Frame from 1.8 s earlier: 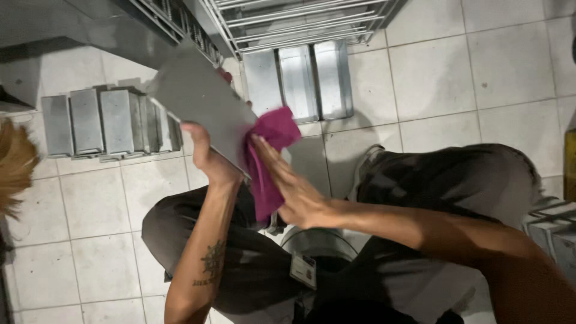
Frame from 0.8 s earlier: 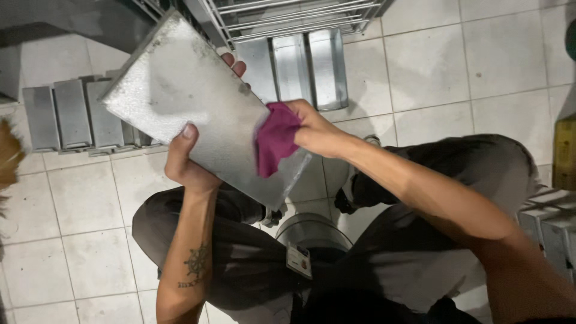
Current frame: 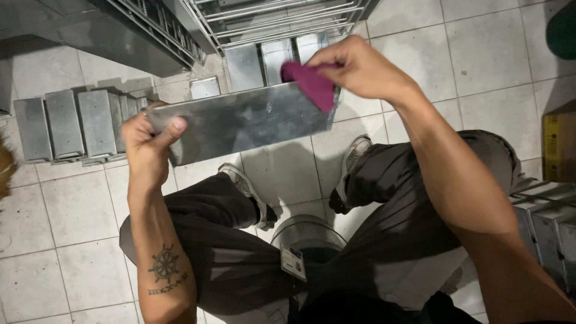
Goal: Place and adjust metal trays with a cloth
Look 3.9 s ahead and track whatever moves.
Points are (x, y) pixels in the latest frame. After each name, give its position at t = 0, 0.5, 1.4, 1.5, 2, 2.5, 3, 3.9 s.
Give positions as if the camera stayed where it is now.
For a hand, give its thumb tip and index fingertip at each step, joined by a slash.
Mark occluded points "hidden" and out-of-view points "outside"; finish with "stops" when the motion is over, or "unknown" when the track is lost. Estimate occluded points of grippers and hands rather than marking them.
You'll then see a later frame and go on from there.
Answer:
flat metal tray lid: (245, 121) (228, 96) (270, 152) (275, 155) (274, 158) (276, 157) (231, 119) (253, 98)
magenta cloth: (311, 85) (323, 46) (293, 85) (289, 47) (265, 79) (262, 77) (279, 104) (248, 106)
left hand: (184, 125)/(178, 137) (154, 116)/(144, 112) (276, 148)/(261, 157) (274, 144)/(268, 151) (240, 118)/(253, 127) (240, 125)/(248, 134) (195, 119)/(202, 116) (199, 108)/(212, 73)
right hand: (318, 79)/(305, 83) (320, 53)/(321, 59) (305, 80)/(288, 83) (316, 52)/(305, 58) (261, 122)/(246, 91) (270, 121)/(251, 85) (282, 115)/(275, 122) (267, 138)/(261, 136)

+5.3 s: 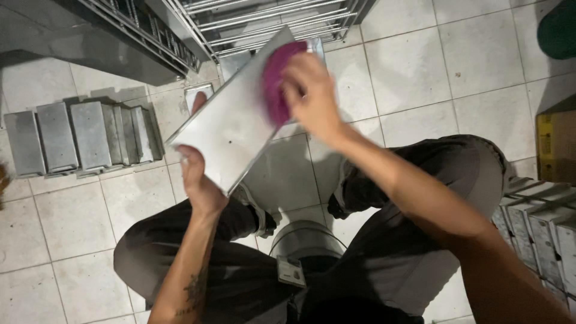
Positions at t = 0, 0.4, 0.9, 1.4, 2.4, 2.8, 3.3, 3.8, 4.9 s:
flat metal tray lid: (243, 115) (247, 115) (231, 111) (249, 106) (237, 124) (240, 110) (261, 113) (244, 118) (237, 105)
magenta cloth: (281, 79) (296, 61) (292, 58) (246, 108) (292, 102) (269, 100) (247, 102) (288, 67) (276, 83)
left hand: (183, 141)/(201, 105) (199, 158)/(207, 108) (177, 163)/(187, 103) (214, 151)/(205, 118) (196, 152)/(183, 113) (166, 124)/(185, 110) (184, 120)/(221, 111) (168, 140)/(202, 103) (233, 176)/(230, 171)
right hand: (282, 91)/(277, 86) (297, 92)/(287, 70) (291, 85)/(282, 73) (260, 140)/(251, 137) (296, 98)/(284, 110) (284, 151)/(277, 141) (242, 143)/(228, 131) (282, 108)/(274, 93) (275, 107)/(269, 92)

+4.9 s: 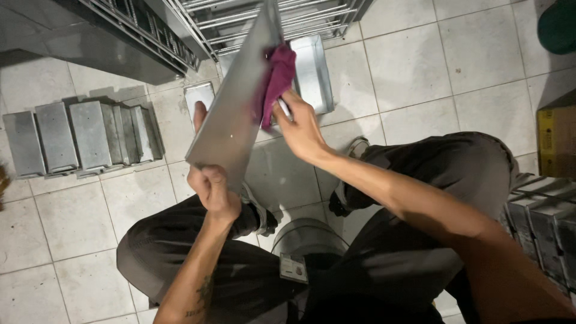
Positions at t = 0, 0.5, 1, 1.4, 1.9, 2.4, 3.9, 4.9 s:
flat metal tray lid: (239, 103) (288, 94) (269, 147) (280, 157) (274, 171) (281, 176) (220, 147) (222, 125)
magenta cloth: (277, 81) (305, 44) (274, 54) (232, 100) (227, 105) (221, 122) (247, 140) (318, 172)
left hand: (236, 174)/(232, 169) (253, 163)/(248, 119) (215, 130)/(216, 78) (209, 137)/(255, 115) (192, 132)/(238, 96) (206, 123)/(251, 111) (158, 137)/(184, 85) (144, 101)/(181, 60)
right hand: (277, 105)/(270, 90) (299, 63)/(305, 61) (272, 107)/(266, 102) (248, 149)/(233, 134) (250, 128)/(248, 131) (236, 153)/(237, 157) (255, 177)/(244, 171) (288, 172)/(281, 167)

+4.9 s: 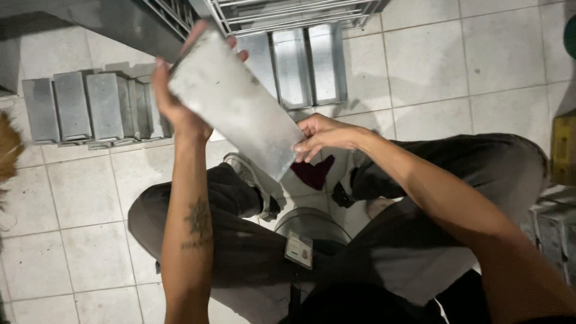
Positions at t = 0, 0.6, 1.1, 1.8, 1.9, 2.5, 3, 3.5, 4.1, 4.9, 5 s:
flat metal tray lid: (236, 103) (300, 137) (300, 139) (301, 136) (301, 136) (300, 138) (300, 138) (301, 137) (301, 134) (295, 94) (295, 91)
left hand: (163, 70)/(200, 34) (286, 136)/(286, 131) (285, 152)/(286, 143) (281, 148)/(288, 146) (283, 149)/(286, 145) (283, 150)/(285, 152) (282, 149)/(286, 149) (285, 151)/(286, 150) (284, 146)/(285, 144) (280, 136)/(282, 140) (281, 141)/(281, 144)
right hand: (296, 157)/(290, 151) (320, 170)/(320, 170) (309, 192)/(312, 186) (312, 180)/(313, 174) (313, 174)/(313, 173) (310, 184)/(312, 175) (311, 186)/(313, 177) (318, 184)/(316, 174) (311, 183)/(310, 175) (303, 138)/(315, 138) (306, 133)/(319, 138)

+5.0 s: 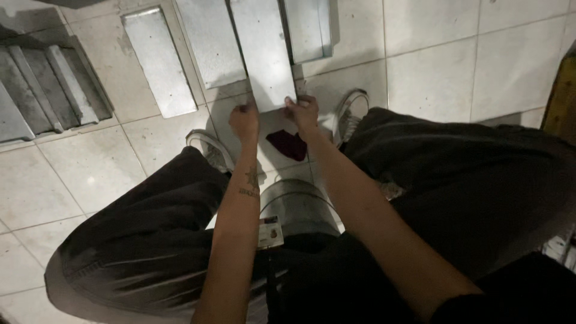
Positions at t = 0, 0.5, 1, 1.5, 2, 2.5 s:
flat metal tray lid: (263, 52) (255, 24) (247, 13) stops
magenta cloth: (288, 145) (288, 145) (288, 145) (253, 125) (241, 77) (337, 62)
flat metal tray lid: (160, 62) (160, 62) (160, 62) (153, 58) (125, 47) (98, 59)
left hand: (252, 108)/(253, 112) (244, 70)/(260, 70) (187, 108)/(178, 106) (187, 72)/(136, 57) (136, 56)/(126, 47) (117, 121)/(128, 96)
right hand: (283, 99)/(300, 100) (281, 81)/(280, 85) (290, 138)/(289, 128) (258, 141)/(262, 133) (249, 74)/(231, 55) (369, 44)/(320, 14)

